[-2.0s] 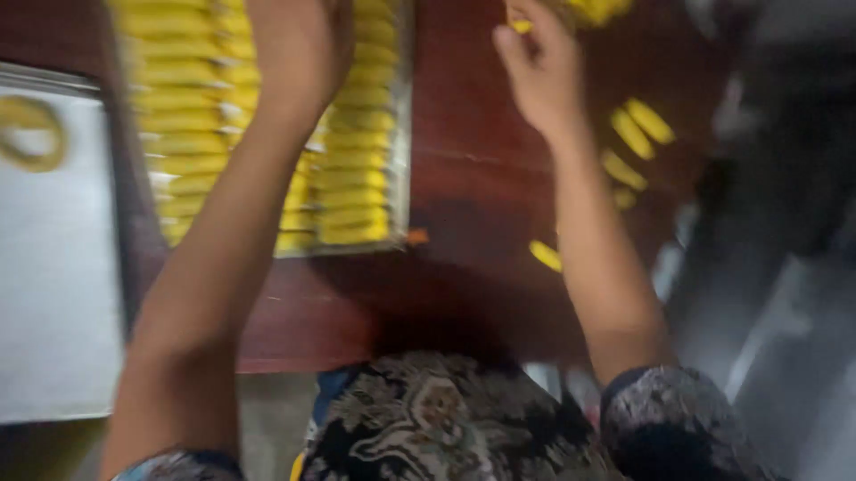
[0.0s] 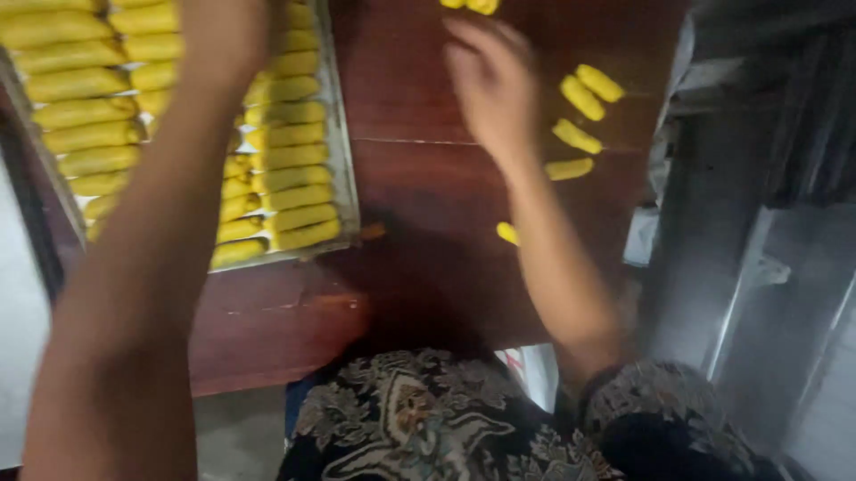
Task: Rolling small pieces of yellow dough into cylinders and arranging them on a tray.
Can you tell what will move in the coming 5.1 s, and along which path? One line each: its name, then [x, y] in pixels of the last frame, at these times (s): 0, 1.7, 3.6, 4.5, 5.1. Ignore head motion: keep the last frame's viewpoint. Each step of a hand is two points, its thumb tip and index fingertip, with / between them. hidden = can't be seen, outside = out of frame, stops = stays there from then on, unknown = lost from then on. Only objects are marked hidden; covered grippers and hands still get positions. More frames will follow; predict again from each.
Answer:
yellow dough roll: [508, 234] [508, 234] [508, 234] [531, 292] [502, 329]
yellow dough roll: [582, 98] [582, 98] [582, 98] [672, 109] [607, 285]
left hand: [291, 13]/[291, 3] [406, 111]/[411, 92] [297, 77]/[264, 43] [533, 289]/[530, 268] [503, 330]/[490, 310]
right hand: [456, 54]/[461, 28] [555, 109]/[563, 122] [600, 111]/[596, 103] [670, 127]/[681, 106] [627, 326]/[645, 315]

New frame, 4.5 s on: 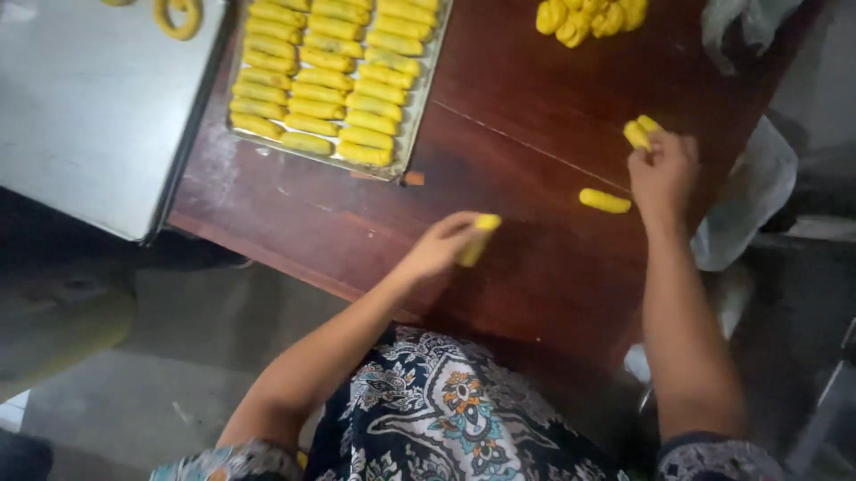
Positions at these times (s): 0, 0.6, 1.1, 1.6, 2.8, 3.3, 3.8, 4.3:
metal baking tray: hidden hidden hidden hidden [462, 288] [441, 261] stops
yellow dough roll: [477, 238] [445, 257] [585, 307] [562, 330] [226, 386] [346, 352] [448, 290] [411, 251]
yellow dough roll: [637, 135] [548, 268] [577, 285] [577, 285] [577, 285] [577, 285] [576, 278] [572, 268]
left hand: [480, 237]/[487, 225] [444, 264]/[441, 245] [550, 307]/[567, 272] [544, 326]/[538, 296] [246, 383]/[219, 371] [348, 362]/[335, 337] [445, 304]/[434, 274] [405, 254]/[422, 226]
right hand: [636, 152]/[646, 137] [548, 293]/[565, 286] outside outside [473, 440]/[465, 403] [475, 391]/[467, 373] [566, 307]/[591, 283] [568, 276]/[583, 263]

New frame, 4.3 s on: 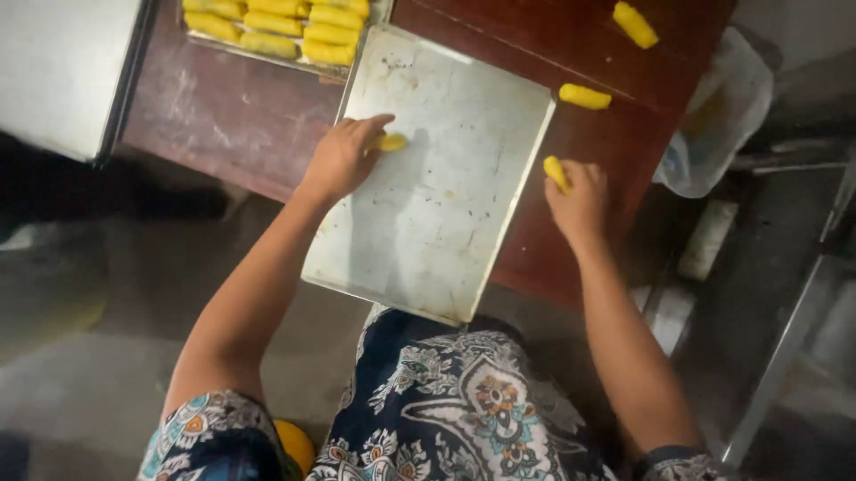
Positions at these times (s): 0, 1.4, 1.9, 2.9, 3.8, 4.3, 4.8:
yellow dough roll: [387, 142] [408, 40] stops
yellow dough roll: [556, 172] [407, 59] stops
yellow dough roll: [584, 96] [584, 96] [579, 83] [400, 77] stops
yellow dough roll: [635, 24] [635, 24] [635, 24] [635, 24] [391, 91] [405, 85] [405, 85]
left hand: [379, 145]/[395, 107] [376, 54]/[371, 33] [380, 38]/[373, 2] [359, 55]/[341, 24] [356, 77]/[351, 69] [489, 136]/[494, 105] [601, 161]/[606, 135]
right hand: [551, 175]/[566, 158] [406, 62]/[416, 46] [585, 91]/[593, 64] [562, 21]/outside [396, 96]/[406, 81] [534, 42]/[539, 20] outside

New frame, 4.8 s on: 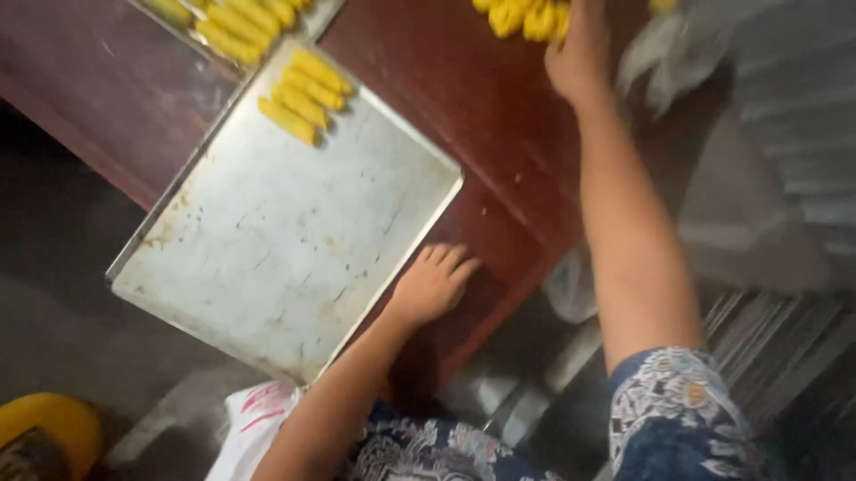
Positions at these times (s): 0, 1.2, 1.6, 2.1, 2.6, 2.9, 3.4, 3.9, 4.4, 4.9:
yellow dough piece: hidden [493, 244] [489, 246] [491, 234] [493, 223] [490, 236] [495, 235] [504, 250] [481, 277] [424, 227]
left hand: [463, 272]/[476, 250] [418, 282]/[420, 266] [424, 287]/[426, 270] [420, 287]/[421, 267] [498, 299]/[494, 270] [510, 318]/[506, 291] [487, 248]/[482, 238] [493, 269]/[485, 254] [412, 286]/[398, 266] [398, 295]/[390, 277]
right hand: [561, 27]/outside [497, 213]/[510, 197] [445, 197]/[458, 152] [460, 198]/[475, 162] [518, 288]/[505, 259] [525, 291]/[514, 277] [501, 240]/[509, 224] [514, 268]/[514, 243] [470, 308]/[486, 261] [459, 225]/[480, 181]

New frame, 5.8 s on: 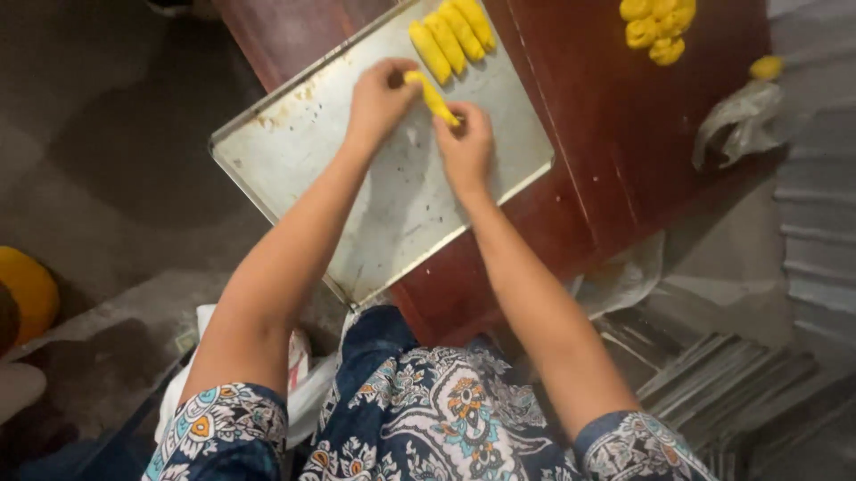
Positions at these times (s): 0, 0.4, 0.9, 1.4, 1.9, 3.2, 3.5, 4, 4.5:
yellow dough piece: [432, 98] [411, 61] [415, 68] stops
yellow dough piece: hidden hidden [668, 57] [589, 240] [568, 252] [574, 249] [569, 249] [569, 263] hidden
left hand: [418, 90]/[414, 71] [394, 44]/[375, 12] [413, 242]/[403, 221] [506, 254]/[513, 235] [504, 259]/[507, 238] [564, 239]/[571, 210] [564, 239]/[563, 224] [555, 253]/[556, 242] [504, 248]/[505, 231]
right hand: [438, 123]/[451, 109] [443, 82]/[460, 62] [661, 60]/[696, 38] [598, 223]/[619, 200] [553, 181]/[577, 146] [590, 242]/[590, 218] [574, 236]/[583, 219] [572, 263]/[581, 246] [541, 287]/[558, 249]

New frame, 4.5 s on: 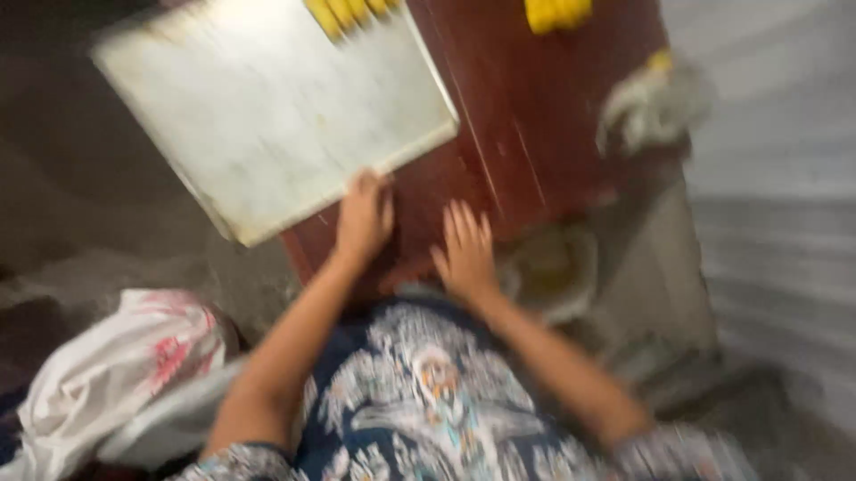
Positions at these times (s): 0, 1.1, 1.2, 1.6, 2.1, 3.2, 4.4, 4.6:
yellow dough piece: hidden [434, 198] [394, 154] [297, 28] [305, 28] stops
yellow dough piece: hidden hidden hidden hidden [559, 19] [462, 201] [464, 201] [464, 208]
left hand: [392, 201]/[391, 181] [422, 198]/[427, 180] [383, 152]/[388, 133] [291, 19]/[283, 2] [263, 129]/[253, 98] [382, 213]/[388, 191] [444, 229]/[455, 203] [458, 192]/[466, 173]
right hand: [433, 252]/[450, 213] [436, 210]/[447, 193] [396, 167]/[406, 149] [301, 44]/[310, 37] [556, 37]/[571, 16] [460, 133]/[487, 108] [476, 230]/[476, 208] [476, 196]/[483, 178]

